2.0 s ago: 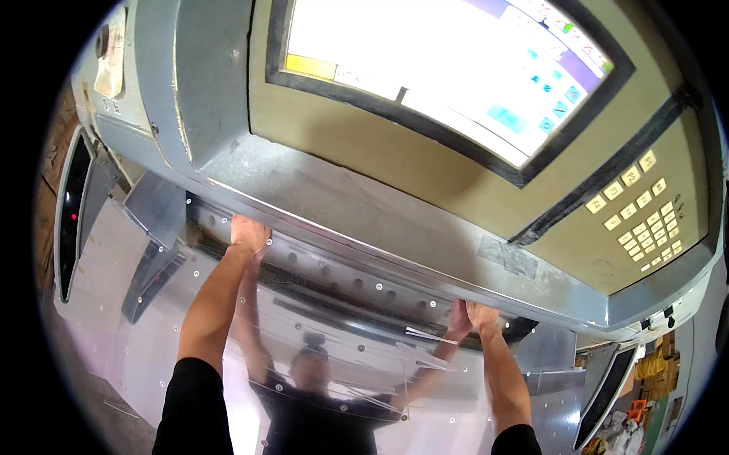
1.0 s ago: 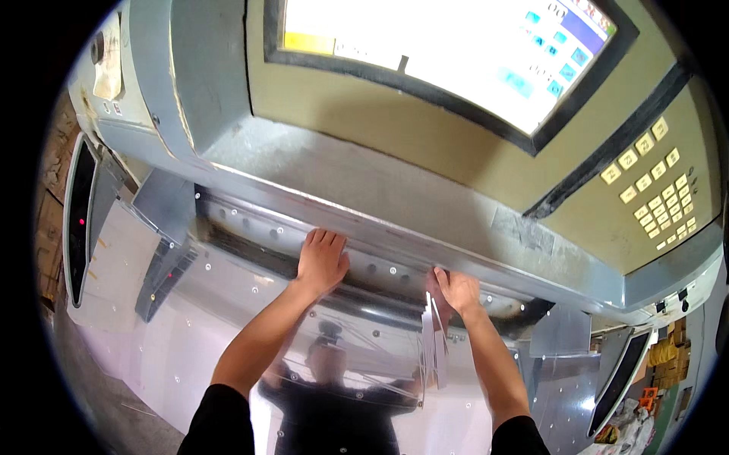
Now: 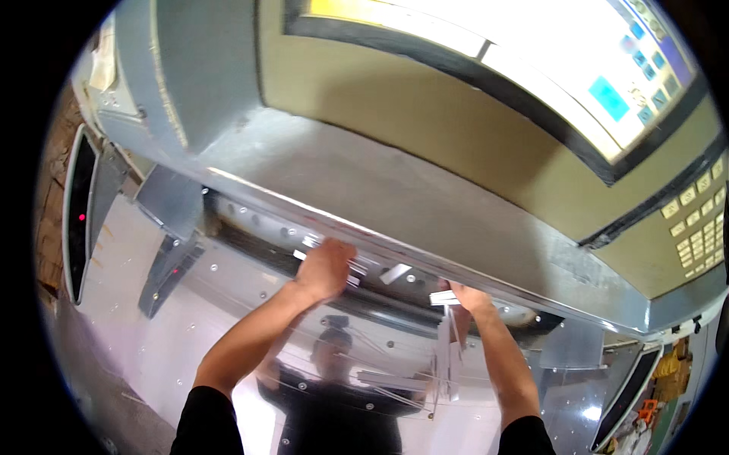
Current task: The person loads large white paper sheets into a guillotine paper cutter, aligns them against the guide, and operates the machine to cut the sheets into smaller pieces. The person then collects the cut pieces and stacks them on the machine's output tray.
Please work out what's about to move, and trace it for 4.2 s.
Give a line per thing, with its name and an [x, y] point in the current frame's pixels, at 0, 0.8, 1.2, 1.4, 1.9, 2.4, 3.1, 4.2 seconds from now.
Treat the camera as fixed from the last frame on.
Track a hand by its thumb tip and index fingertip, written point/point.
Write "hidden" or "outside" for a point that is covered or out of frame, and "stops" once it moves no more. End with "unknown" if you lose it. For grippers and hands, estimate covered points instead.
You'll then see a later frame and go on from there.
bundle of thin white paper strips: [444, 318] [428, 356] [410, 367] [410, 367] [410, 367] [410, 367] [410, 367] [403, 353]
left hand: [345, 262]/[351, 253] [331, 268]/[331, 257] [318, 228]/[317, 220] [325, 233]/[325, 225] [350, 248]/[348, 241] [408, 265]/[408, 252] [453, 299]/[443, 296] [363, 274]/[358, 250]
right hand: [451, 275]/[458, 266] [439, 360]/[449, 347] [504, 394]/[507, 397] [500, 401]/[504, 403] [499, 400]/[504, 401] [497, 401]/[502, 401] [492, 401]/[500, 401] [490, 399]/[502, 396]

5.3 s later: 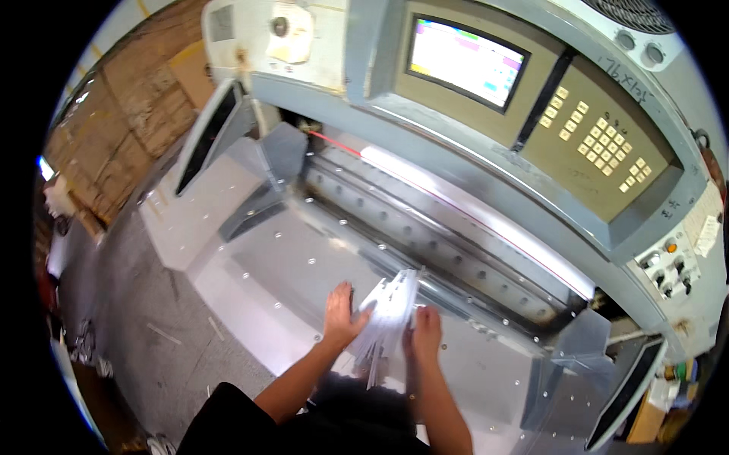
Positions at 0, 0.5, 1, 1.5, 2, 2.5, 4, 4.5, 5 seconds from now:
bundle of thin white paper strips: [391, 313] [408, 314] [398, 320] [388, 349] [386, 349] [396, 350] outside outside outside
left hand: [375, 314]/[360, 291] [418, 357]/[383, 319] [416, 359]/[384, 330] [397, 367]/[381, 338] [384, 357]/[368, 316] [389, 378]/[382, 345] outside outside outside
right hand: [416, 311]/[424, 307] [413, 285]/[423, 273] [400, 299]/[404, 282] [399, 334]/[399, 327] [422, 355]/[431, 345] [389, 403]/[392, 394] outside outside outside

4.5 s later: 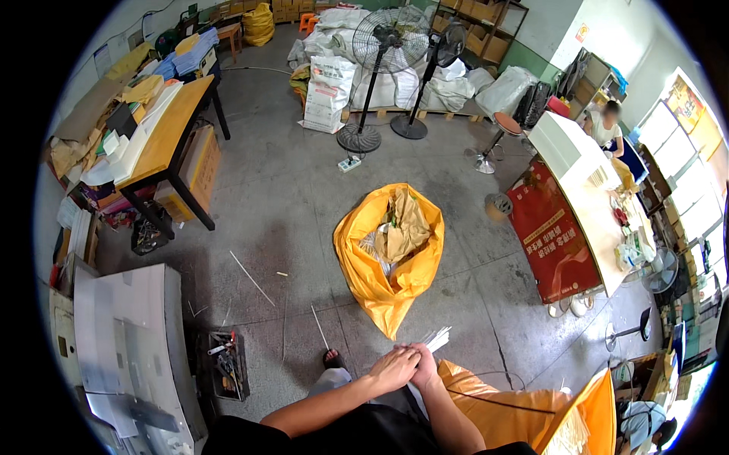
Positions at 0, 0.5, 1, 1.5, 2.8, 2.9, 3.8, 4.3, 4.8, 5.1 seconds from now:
bundle of thin white paper strips: [426, 348] [410, 243] hidden hidden hidden hidden hidden hidden hidden hidden
left hand: [413, 370]/[416, 355] [321, 376]/[316, 374] [392, 439]/[393, 440] outside unknown
right hand: [413, 343]/[403, 345] [417, 243]/[419, 251] [339, 337]/[348, 340] outside unknown

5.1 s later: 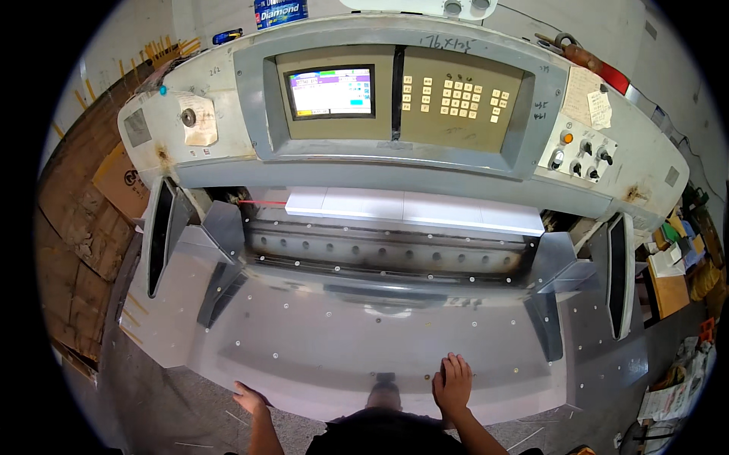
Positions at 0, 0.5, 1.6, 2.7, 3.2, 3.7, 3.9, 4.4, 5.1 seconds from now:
stack of large white paper sheets: [412, 209] [412, 209] [412, 209] [412, 209] [402, 241] [410, 241] [410, 232] [402, 235] [411, 227]
left hand: [234, 381]/[235, 390] [234, 379]/[236, 388] [238, 382]/[236, 392] [274, 226]/[279, 232] [291, 218]/[289, 214] [279, 232]/[283, 237] [289, 225]/[300, 237] [286, 227]/[300, 241] [323, 230]/[337, 238]
right hand: [441, 374]/[447, 361] [441, 374]/[448, 362] [593, 185]/[597, 189] [426, 260]/[420, 264] [398, 249]/[396, 247] [446, 249]/[440, 258] [452, 245]/[444, 253] [516, 250]/[503, 265] [468, 247]/[451, 258]

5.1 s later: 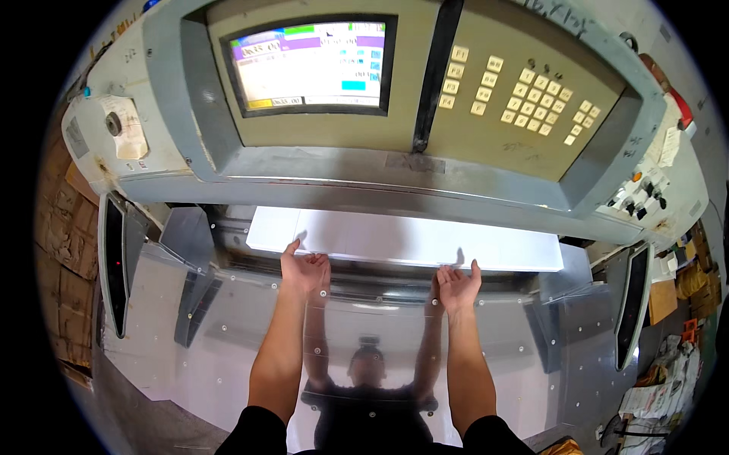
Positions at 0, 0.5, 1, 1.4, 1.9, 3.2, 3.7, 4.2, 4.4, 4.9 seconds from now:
stack of large white paper sheets: [408, 238] [426, 260] stops
left hand: [297, 241]/[316, 247] [220, 400]/[213, 403] [229, 410]/[233, 418] [233, 411]/[234, 420] [233, 410]/[235, 419] [234, 411]/[237, 418] [243, 400]/[230, 405] [245, 398]/[230, 399] [242, 398]/[232, 403] [232, 409]/[239, 414]
right hand: [474, 261]/[451, 267] [521, 415]/[521, 420] [507, 424]/[494, 415] [503, 418]/[486, 411] [497, 417]/[481, 417] [499, 417]/[484, 422] [492, 415]/[479, 425] [493, 416]/[480, 425] [495, 419]/[500, 428] [519, 290]/[521, 282]

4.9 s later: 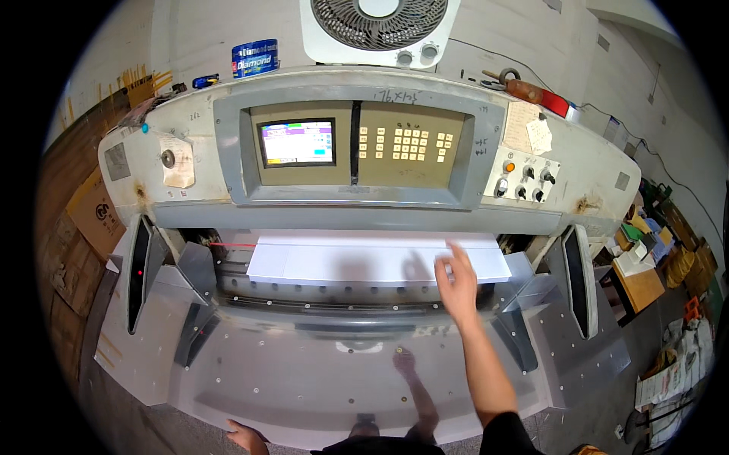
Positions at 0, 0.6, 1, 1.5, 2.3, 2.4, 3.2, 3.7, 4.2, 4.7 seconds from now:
right hand: [443, 265]/[445, 262] [406, 173]/[411, 168] [402, 174]/[407, 171] [426, 195]/[430, 192] [423, 377]/[425, 378] [435, 391]/[438, 392] [496, 421]/[484, 420] [486, 417]/[475, 419] [484, 417]/[472, 425] [484, 418]/[471, 424]

